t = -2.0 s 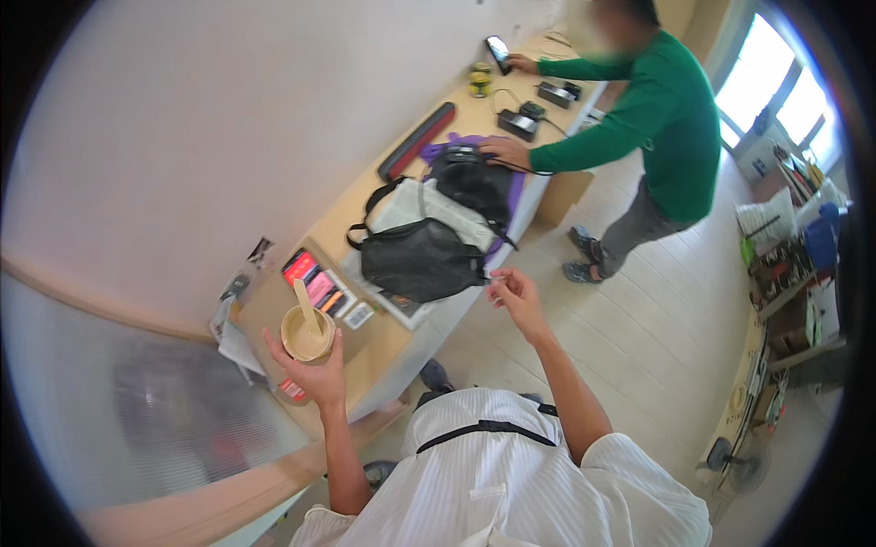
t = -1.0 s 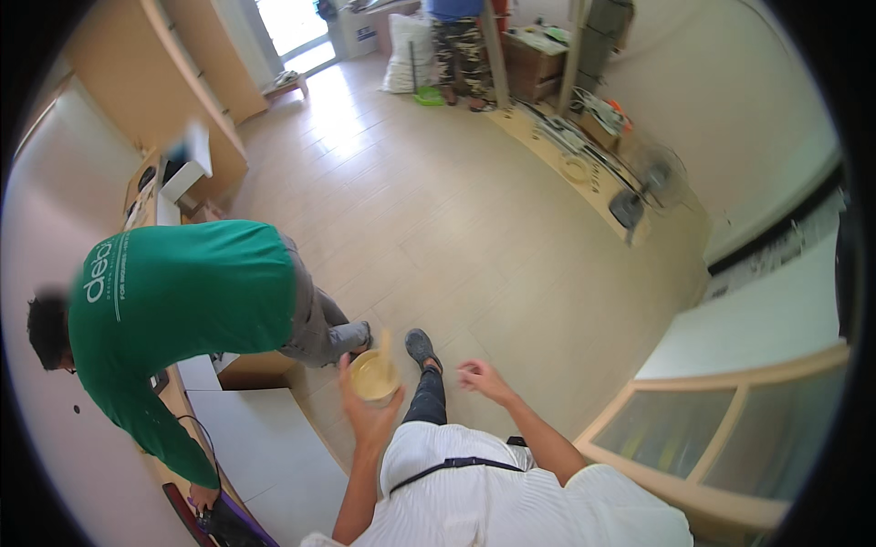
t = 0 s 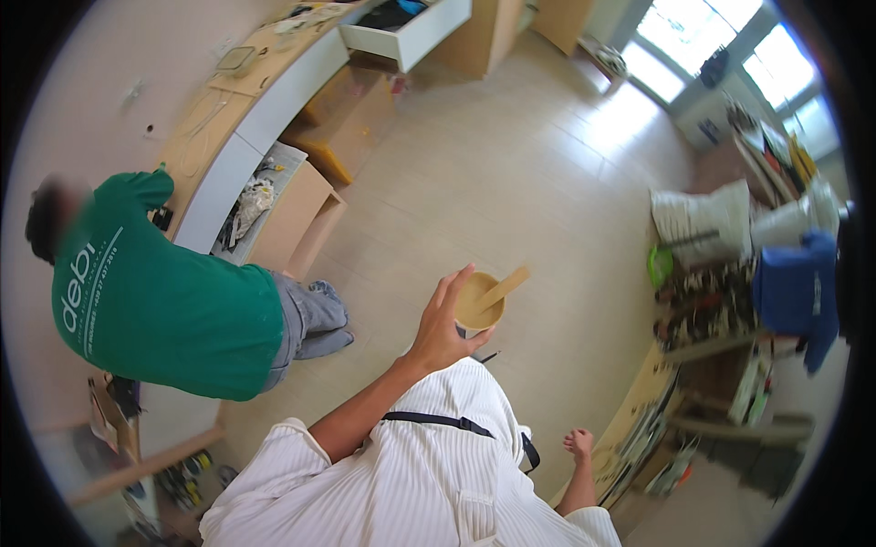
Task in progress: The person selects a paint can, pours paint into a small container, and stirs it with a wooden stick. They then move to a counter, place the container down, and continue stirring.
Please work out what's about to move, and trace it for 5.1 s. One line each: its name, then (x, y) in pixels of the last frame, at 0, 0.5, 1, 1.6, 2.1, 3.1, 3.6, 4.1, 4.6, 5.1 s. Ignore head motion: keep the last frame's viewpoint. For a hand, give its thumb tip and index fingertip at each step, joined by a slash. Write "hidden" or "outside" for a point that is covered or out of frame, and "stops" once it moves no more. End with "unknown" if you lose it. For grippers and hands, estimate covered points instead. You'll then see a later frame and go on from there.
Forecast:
paper cup of beige paint: (476, 302) (476, 224) (482, 471) outside outside outside outside (204, 546) (199, 514) (198, 514)
wooden stirring stick: (501, 289) (482, 196) (463, 464) outside outside outside outside (202, 543) (196, 510) (195, 510)
small green and yellow tin: hidden hidden hidden hidden hidden hidden (173, 538) (176, 512) (179, 489) (186, 503)
left hand: (491, 328)/(469, 262) (502, 233)/(437, 201) (495, 448)/(457, 494) outside outside outside outside (206, 544)/(201, 546) (201, 512)/(194, 514) (201, 513)/(192, 513)
right hand: (572, 428)/(571, 429) (564, 263)/(560, 263) (554, 235)/(554, 234) (378, 396)/(380, 390) (292, 412)/(292, 405) (251, 503)/(252, 494) (257, 537)/(257, 533) (228, 511)/(226, 504) (189, 475)/(179, 468) (202, 484)/(193, 475)

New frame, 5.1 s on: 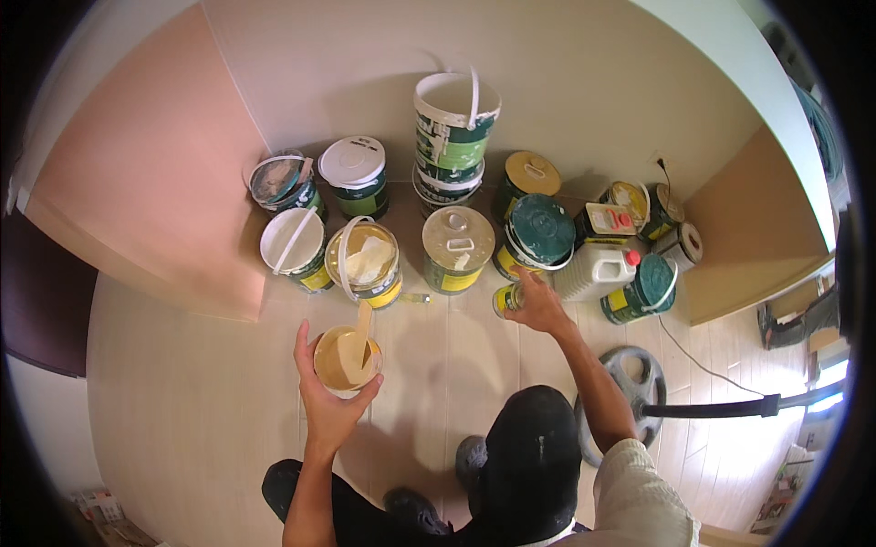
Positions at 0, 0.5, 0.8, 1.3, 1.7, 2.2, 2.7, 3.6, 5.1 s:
paper cup of beige paint: (346, 360) (363, 349) (367, 351) (353, 352) (369, 345) (391, 330) (365, 368) (368, 346) (428, 314)
wooden stirring stick: (360, 335) (378, 326) (385, 328) (365, 331) (380, 328) (404, 308) (376, 353) (369, 335) hidden
small green and yellow tin: (509, 298) (506, 341) (497, 329) (483, 320) (468, 237) (453, 227) stops
left hand: (379, 378)/(305, 320) (393, 370)/(330, 309) (392, 371)/(333, 311) (379, 371)/(318, 312) (391, 366)/(337, 305) (417, 353)/(365, 288) (387, 389)/(334, 330) (400, 372)/(330, 312) (445, 348)/(401, 265)
right hand: (504, 312)/(513, 268) (497, 356)/(504, 319) (489, 346)/(495, 309) (470, 340)/(478, 302) (446, 255)/(454, 214) (439, 249)/(443, 207) (525, 173)/(551, 161) (534, 202)/(552, 199) (449, 264)/(464, 223)

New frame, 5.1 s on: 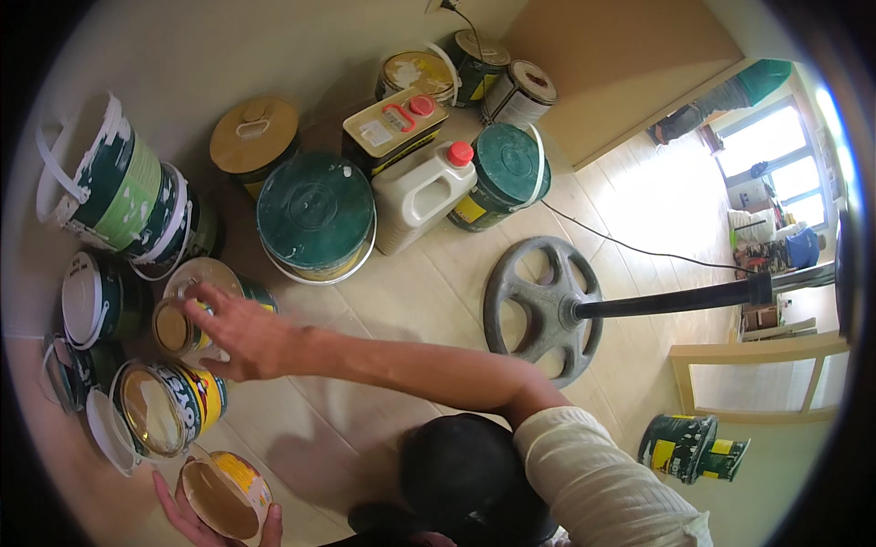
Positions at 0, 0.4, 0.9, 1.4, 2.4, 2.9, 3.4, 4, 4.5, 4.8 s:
paper cup of beige paint: (226, 496) (222, 505) (212, 487) (288, 324) (297, 302) (272, 363) (292, 447) (283, 485) (267, 509) (273, 510)
wooden stirring stick: hidden hidden hidden hidden hidden hidden hidden (282, 450) (255, 502) (256, 494)
large Boysen lacquer thinner can: (475, 66) (475, 66) (475, 66) (475, 66) (473, 56) (524, 59) (648, 221) (507, 340) (449, 312) (446, 312)
left hand: (277, 507)/(157, 474) (271, 512)/(154, 484) (272, 503)/(116, 438) (335, 361)/(214, 278) (345, 332)/(238, 275) (324, 380)/(183, 327) (339, 469)/(213, 394) (331, 500)/(183, 442) (311, 517)/(185, 493) (318, 515)/(184, 503)
right hand: (211, 366)/(183, 304) (204, 366)/(179, 308) (384, 100)/(392, 75) (511, 98)/(507, 92) (493, 63)/(491, 50) (573, 37)/(568, 26) (687, 220)/(710, 213) (574, 384)/(566, 382) (481, 377)/(458, 359) (478, 368)/(472, 355)

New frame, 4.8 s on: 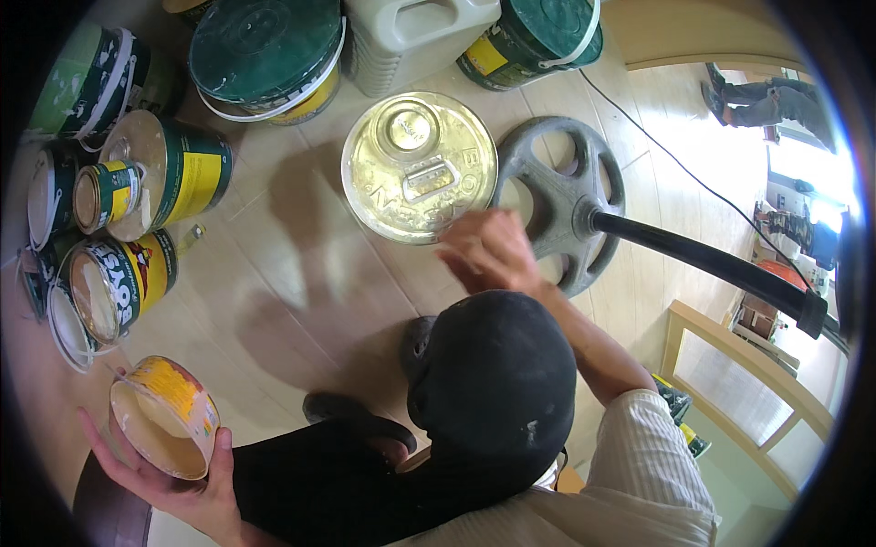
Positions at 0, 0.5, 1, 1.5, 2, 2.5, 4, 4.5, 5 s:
paper cup of beige paint: (164, 417) (177, 400) (192, 413) (195, 407) (200, 408) (192, 406) (228, 405) (371, 488) outside
wooden stirring stick: (148, 397) (167, 367) (203, 363) (207, 362) (213, 363) (205, 360) (238, 368) (444, 470) outside
large Boysen lacquer thinner can: (419, 167) (419, 167) (388, 175) (387, 176) (381, 181) (395, 181) (419, 234) hidden hidden
left hand: (212, 427)/(83, 410) (233, 416)/(88, 380) (257, 421)/(112, 377) (254, 418)/(121, 365) (259, 420)/(123, 366) (250, 417)/(116, 361) (280, 418)/(158, 365) (417, 484)/(176, 432) unknown
right hand: (457, 254)/(449, 235) (447, 189)/(438, 169) (421, 217)/(405, 141) (438, 188)/(378, 121) (446, 192)/(406, 166) (433, 151)/(399, 122) (462, 208)/(409, 143) unknown

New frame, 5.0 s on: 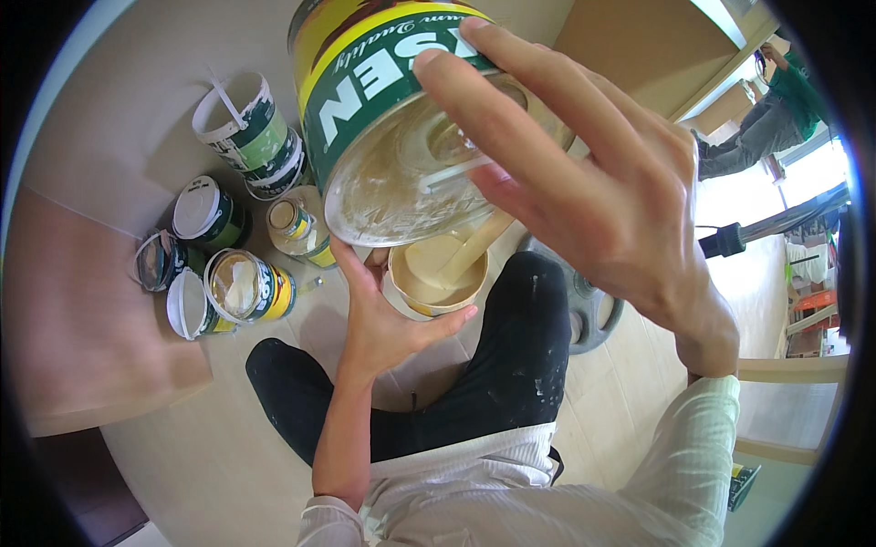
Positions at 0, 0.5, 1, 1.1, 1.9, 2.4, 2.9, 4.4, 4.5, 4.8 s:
paper cup of beige paint: (435, 272) (439, 259) (448, 254) (447, 254) (438, 262) (430, 271) (426, 312) (274, 351) (275, 349) (279, 345)
wooden stirring stick: (472, 246) (474, 233) (478, 233) (476, 234) (465, 242) (461, 251) (460, 292) (274, 318) (275, 315) (284, 313)
large Boysen lacquer thinner can: (418, 116) (411, 72) (469, 44) (472, 45) outside hidden (255, 313) (404, 260) (404, 261) (366, 267)
left hand: (467, 309)/(358, 208) (475, 300)/(383, 204) (482, 297)/(403, 199) (485, 294)/(414, 199) (469, 293)/(390, 204) (465, 307)/(356, 204) (457, 345)/(354, 249) (317, 357)/(211, 350) (318, 355)/(213, 348) (323, 349)/(213, 345)
right hand: (505, 138)/(449, 88) (536, 138)/(500, 70) (536, 149)/(521, 83) (533, 152)/(527, 85) (513, 174)/(510, 134) (505, 179)/(474, 148) (467, 192)/(440, 106) (438, 234)/(441, 203) (439, 234)/(443, 203) (399, 237)/(399, 214)

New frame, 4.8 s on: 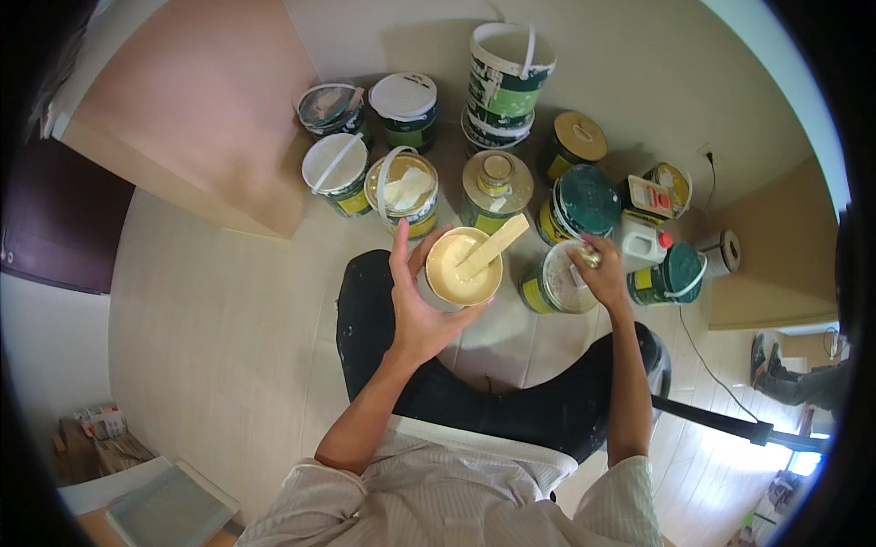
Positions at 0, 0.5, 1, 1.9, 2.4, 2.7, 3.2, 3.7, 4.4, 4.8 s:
paper cup of beige paint: (461, 268) (489, 285) (497, 280) (505, 286) (511, 294) (510, 299) (509, 297) (507, 296) (510, 305) (509, 304)
wooden stirring stick: (491, 248) (513, 276) (518, 269) (529, 288) (521, 301) (529, 288) (525, 310) (507, 323) (527, 299) (517, 320)
left hand: (487, 299)/(400, 219) (516, 320)/(434, 229) (520, 315)/(443, 220) (527, 318)/(450, 223) (533, 327)/(458, 231) (533, 329)/(460, 235) (532, 330)/(461, 234) (525, 331)/(462, 233) (525, 336)/(468, 238) (524, 339)/(466, 242)
right hand: (568, 258)/(577, 241) (517, 264)/(516, 255) (530, 280)/(528, 266) (542, 300)/(538, 286) (533, 311)/(528, 296) (544, 305)/(538, 293) (542, 315)/(532, 303) (536, 323)/(530, 315) (537, 319)/(533, 310) (532, 329)/(530, 317)

